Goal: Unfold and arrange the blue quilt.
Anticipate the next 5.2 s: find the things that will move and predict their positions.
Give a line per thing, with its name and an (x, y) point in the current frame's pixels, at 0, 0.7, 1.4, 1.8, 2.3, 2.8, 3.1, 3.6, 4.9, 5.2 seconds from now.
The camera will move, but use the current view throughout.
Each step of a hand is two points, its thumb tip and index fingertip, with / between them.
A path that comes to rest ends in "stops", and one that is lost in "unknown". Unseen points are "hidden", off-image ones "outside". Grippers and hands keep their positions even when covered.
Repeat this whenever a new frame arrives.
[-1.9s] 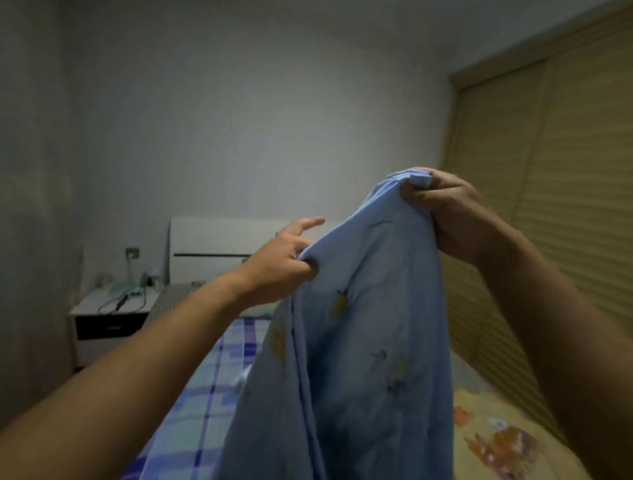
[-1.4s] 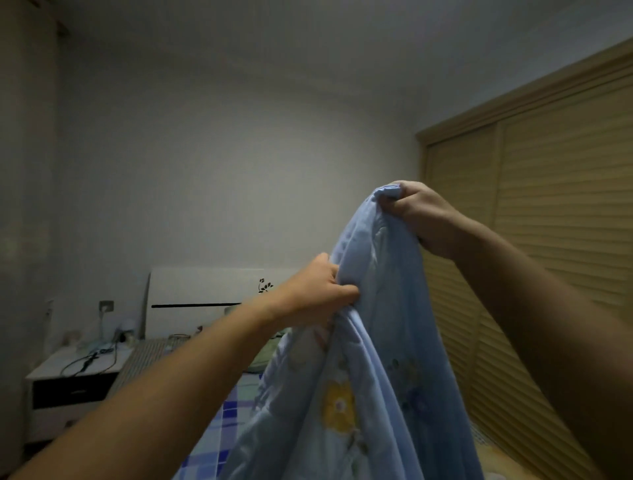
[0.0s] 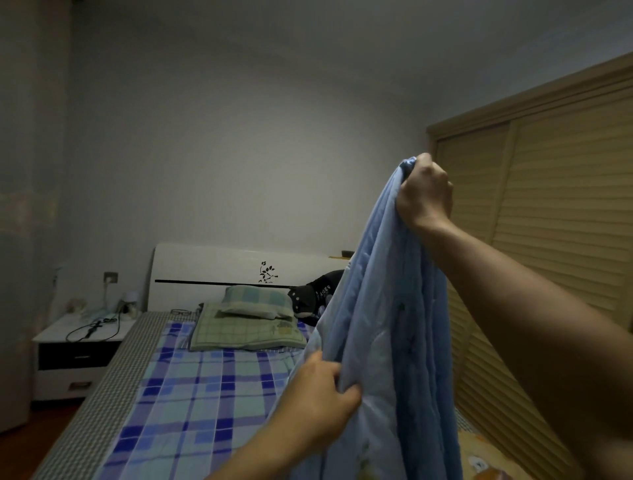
light blue patterned quilt: (391, 341) (323, 352) (511, 470) (551, 478) outside outside outside outside outside outside
left hand: (365, 385)/(349, 399) (227, 247)/(228, 239) (510, 331)/(491, 317) (525, 418)/(505, 354) (462, 434)/(474, 423) (570, 471)/outside outside (491, 393)/(484, 397) outside/(229, 473) outside
right hand: (411, 166)/(414, 167) (449, 198)/(435, 193) (497, 373)/(472, 313) (527, 338)/(533, 333) (536, 347)/(538, 342) (513, 335)/(535, 341) (508, 334)/(517, 337) (509, 338)/(512, 338) (529, 429)/(538, 448) unknown

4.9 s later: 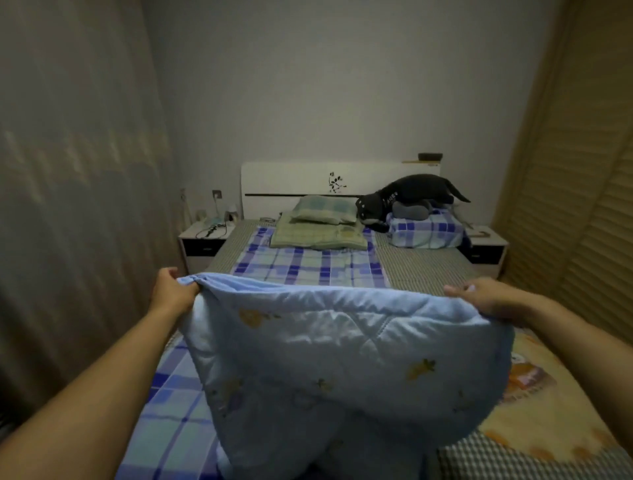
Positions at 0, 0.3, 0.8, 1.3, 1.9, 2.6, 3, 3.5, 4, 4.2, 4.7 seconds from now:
light blue patterned quilt: (341, 371) (332, 450) (317, 137) (327, 198) (309, 375) (268, 278) (224, 139) (158, 311) (169, 373) (180, 335) (219, 330)
left hand: (199, 284)/(181, 277) (189, 404)/(174, 389) outside (151, 182)/(153, 172) (182, 409)/(184, 408) (217, 244)/(218, 245) (126, 123)/(133, 122) (13, 339)/(28, 329) (15, 459)/(23, 460) (58, 371)/(62, 376) (178, 301)/(167, 290)

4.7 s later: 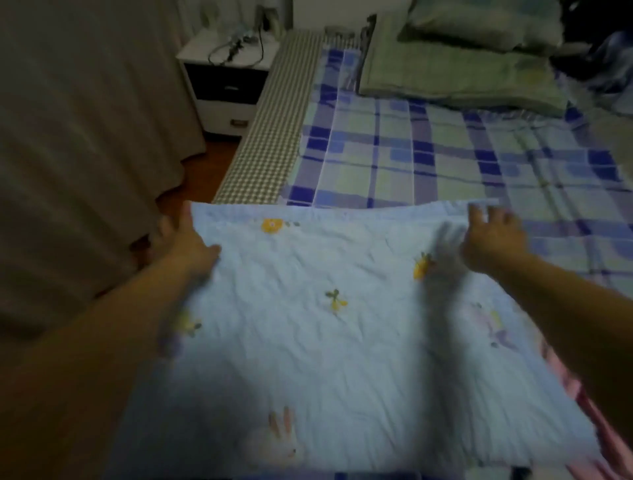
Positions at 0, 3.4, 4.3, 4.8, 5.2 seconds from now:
light blue patterned quilt: (341, 336) (297, 462) (295, 451) (312, 444) (405, 436)
left hand: (223, 244)/(188, 209) outside (140, 407)/(111, 379) outside outside/(433, 400)
right hand: (465, 241)/(475, 212) (287, 337)/(300, 299) (293, 353)/(307, 327) outside (534, 383)/(461, 358)

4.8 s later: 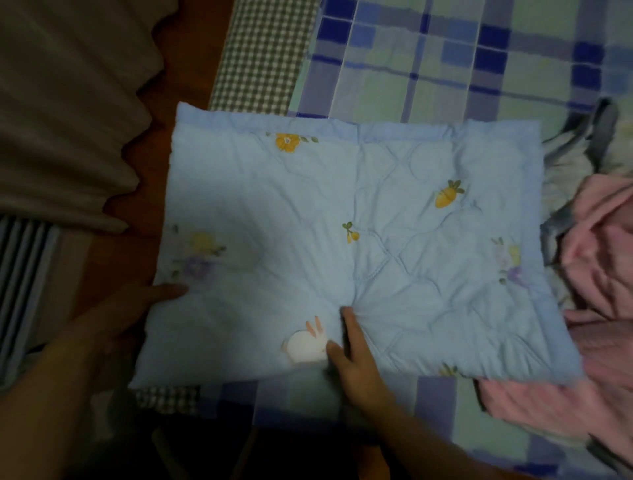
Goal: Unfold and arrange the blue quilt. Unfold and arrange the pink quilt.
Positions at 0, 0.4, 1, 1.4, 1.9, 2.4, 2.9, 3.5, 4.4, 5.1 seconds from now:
light blue patterned quilt: (351, 252) (460, 221) (467, 260) (454, 258) (327, 249) (345, 251) stops
pink quilt: (589, 317) (589, 317) (589, 317) (589, 317) (589, 317) (589, 317) (589, 317) outside outside outside
left hand: (190, 286)/(195, 281) (515, 285)/(487, 187) (413, 296)/(398, 289) (425, 271)/(379, 260) (341, 316)/(321, 280) (329, 332)/(317, 301) (524, 389)/(521, 375) outside outside unknown
right hand: (327, 339)/(341, 310) (603, 153)/(521, 155) (541, 249)/(542, 229) (507, 244)/(509, 238) (396, 256)/(419, 215) (473, 271)/(489, 247) outside outside unknown

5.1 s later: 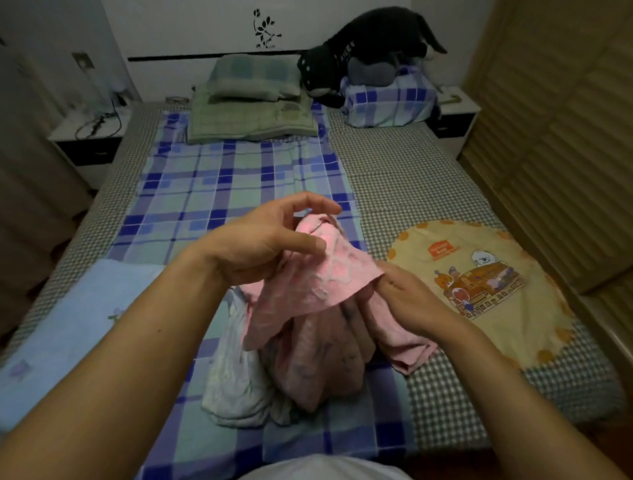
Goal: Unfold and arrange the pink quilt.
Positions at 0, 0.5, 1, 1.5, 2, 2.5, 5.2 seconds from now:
pink quilt: (321, 312) (378, 270) (351, 323) hidden (346, 206) (340, 329) (315, 421)
left hand: (326, 254)/(341, 217) (292, 267)/(289, 265) (243, 257)/(242, 252) unknown
right hand: (372, 270)/(350, 263) (476, 115)/(475, 154) (441, 355)/(447, 338) unknown

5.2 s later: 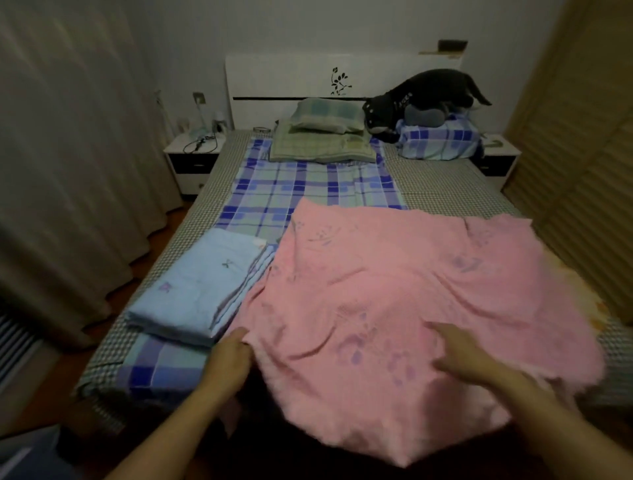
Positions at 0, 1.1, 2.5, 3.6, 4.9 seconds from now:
pink quilt: (401, 312) (397, 266) (316, 234) (322, 276) (209, 208)
left hand: (247, 345)/(254, 346) (320, 279)/(319, 290) (247, 202)/(252, 202) (257, 306)/(255, 312) (195, 290)/(195, 299)
right hand: (427, 359)/(430, 319) (404, 287)/(384, 268) (328, 259)/(312, 247) (279, 359)/(270, 361) (181, 249)/(194, 246)

